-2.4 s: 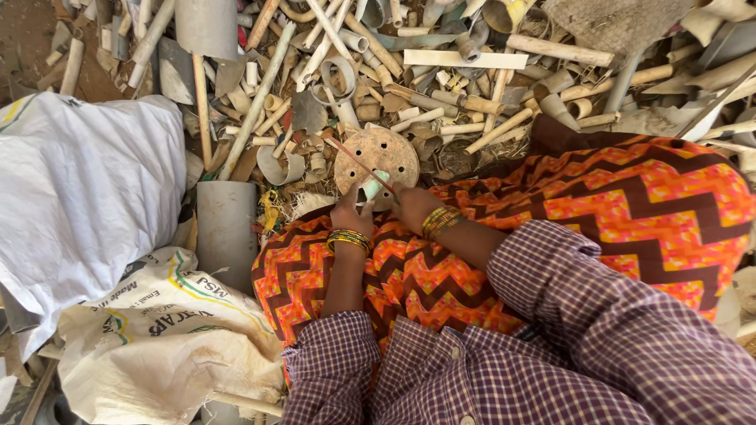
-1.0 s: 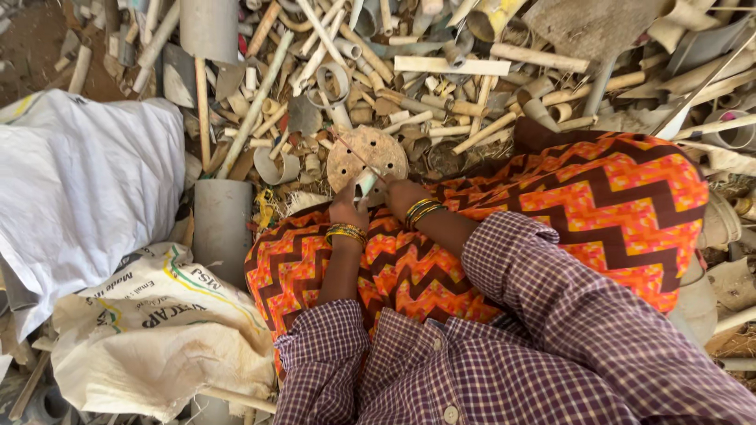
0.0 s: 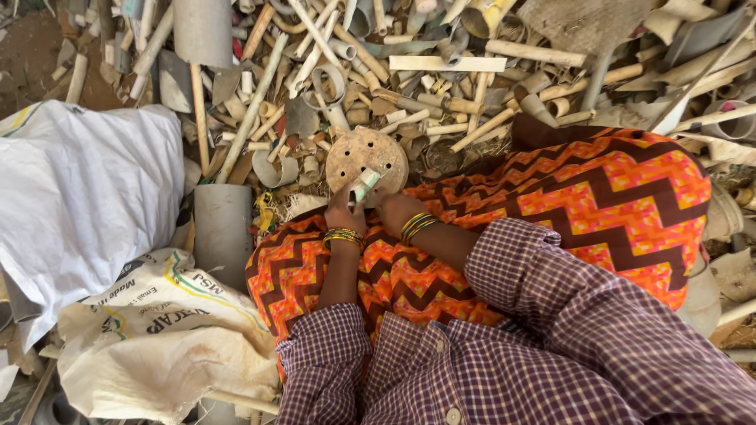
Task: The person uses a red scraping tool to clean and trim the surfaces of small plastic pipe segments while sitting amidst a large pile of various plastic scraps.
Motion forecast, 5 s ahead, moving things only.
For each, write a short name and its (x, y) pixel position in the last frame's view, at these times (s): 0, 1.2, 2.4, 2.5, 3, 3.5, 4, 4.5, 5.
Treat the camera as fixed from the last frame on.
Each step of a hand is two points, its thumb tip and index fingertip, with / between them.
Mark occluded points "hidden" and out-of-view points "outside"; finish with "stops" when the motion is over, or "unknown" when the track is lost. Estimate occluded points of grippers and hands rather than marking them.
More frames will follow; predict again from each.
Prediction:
right hand: (381, 209)/(385, 200) (389, 205)/(382, 192) (378, 212)/(383, 204) (385, 209)/(370, 199) (389, 201)/(391, 191) (369, 203)/(370, 191) (377, 212)/(383, 209) (384, 199)/(384, 189) (387, 206)/(391, 203)

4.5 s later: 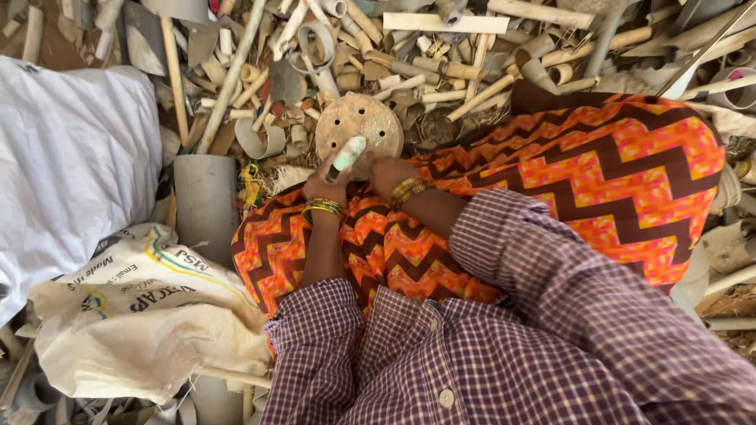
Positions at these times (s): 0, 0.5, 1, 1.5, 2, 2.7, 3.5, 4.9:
red scraping blade: hidden hidden (358, 135) hidden hidden hidden (351, 176) hidden
left hand: (350, 165)/(332, 152) (346, 165)/(336, 153) (348, 168)/(335, 157) (343, 163)/(334, 158) (346, 165)/(334, 168) (339, 164)/(334, 166) (340, 161)/(334, 161) (333, 165)/(334, 171)
right hand: (377, 174)/(378, 164) (380, 182)/(385, 178) (388, 172)/(388, 154) (374, 177)/(378, 173) (373, 179)/(376, 172) (377, 176)/(380, 173) (377, 179)/(378, 173) (374, 163)/(377, 156)

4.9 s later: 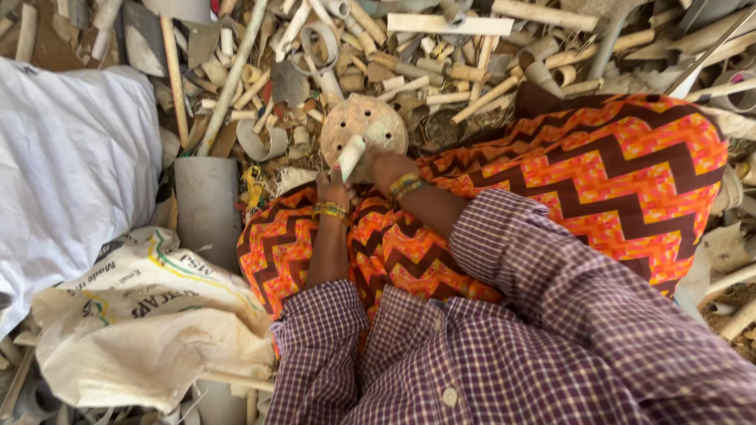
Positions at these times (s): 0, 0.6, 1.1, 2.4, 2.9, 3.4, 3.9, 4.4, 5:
left hand: (335, 168)/(336, 174) (329, 168)/(338, 175) (331, 165)/(347, 170) (355, 171)/(337, 162) (356, 176)/(340, 163) (351, 188)/(336, 159) (355, 178)/(338, 166) stops
right hand: (377, 166)/(380, 160) (376, 179)/(379, 173) (379, 177)/(383, 169) (375, 194)/(372, 180) (378, 190)/(375, 177) (386, 184)/(380, 161) (383, 185)/(379, 168) (380, 188)/(372, 173) (391, 180)/(383, 160)

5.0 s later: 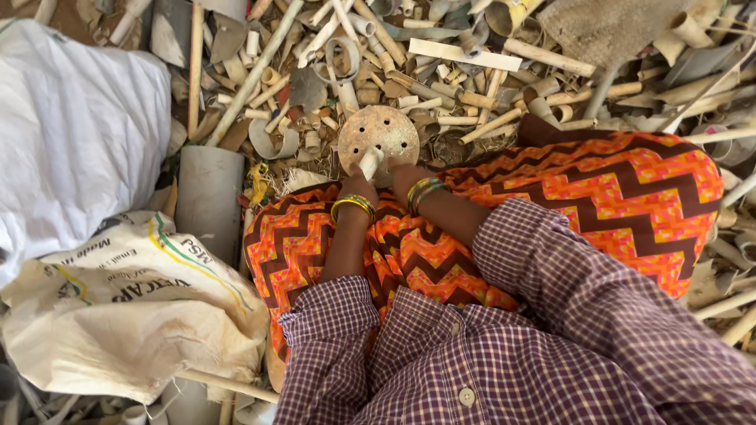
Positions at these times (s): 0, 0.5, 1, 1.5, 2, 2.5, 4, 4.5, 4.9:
right hand: (405, 192)/(398, 172) (400, 187)/(394, 171) (398, 188)/(394, 175) (404, 189)/(398, 169) (397, 186)/(393, 166) (396, 198)/(395, 185) (412, 203)/(396, 155) (398, 190)/(394, 174) (397, 195)/(388, 174)

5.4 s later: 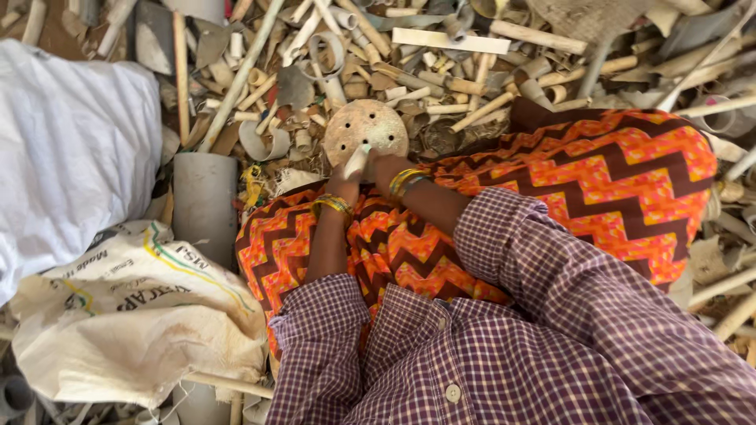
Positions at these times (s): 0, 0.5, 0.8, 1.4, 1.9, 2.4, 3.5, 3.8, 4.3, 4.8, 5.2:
red scraping blade: hidden (353, 139) (353, 135) (351, 136) (348, 135) (345, 134) (345, 135) (355, 142) (353, 156) (354, 135) (353, 135)
right hand: (394, 195)/(380, 156) (381, 177)/(376, 158) (381, 178)/(379, 152) (376, 170)/(369, 151) (386, 182)/(380, 166) (383, 173)/(381, 159) (379, 173)/(378, 159) (382, 170)/(378, 156) (383, 186)/(370, 164) (397, 185)/(391, 159) (389, 188)/(386, 165)

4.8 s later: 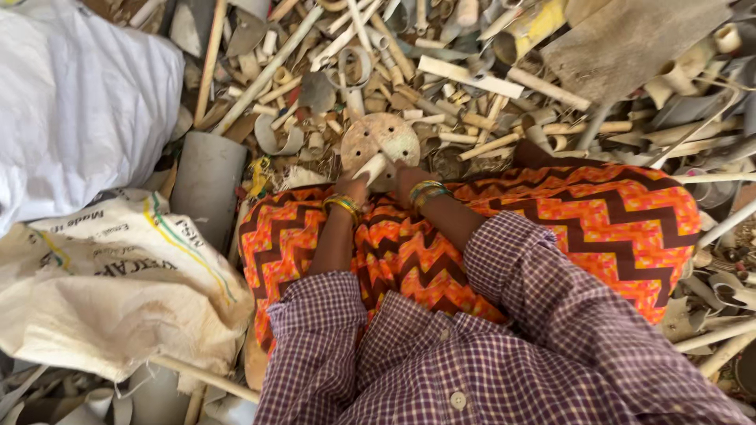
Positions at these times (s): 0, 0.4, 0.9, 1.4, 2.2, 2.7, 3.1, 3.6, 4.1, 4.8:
short white-green plastic pipe segment: (371, 170) (376, 171) (377, 171) (374, 174) (375, 168) (372, 159) (368, 143) (368, 131) (376, 132) (395, 146)
red scraping blade: (376, 146) (375, 146) (374, 145) (374, 145) (396, 148) (397, 169) (398, 144) (440, 69) (368, 126) (431, 87)
left hand: (367, 174)/(362, 172) (373, 175)/(371, 174) (376, 174)/(368, 168) (372, 175)/(365, 173) (373, 172)/(370, 174) (369, 171)/(359, 162) (375, 156)/(354, 135) (366, 155)/(351, 128) (380, 155)/(360, 130) (380, 170)/(380, 142)
right hand: (408, 201)/(406, 176) (402, 203)/(403, 181) (401, 192)/(403, 173) (399, 187)/(400, 176) (411, 187)/(414, 165) (394, 188)/(402, 168) (408, 168)/(419, 149) (430, 142)/(444, 130) (401, 170)/(408, 163) (431, 124)/(428, 136)

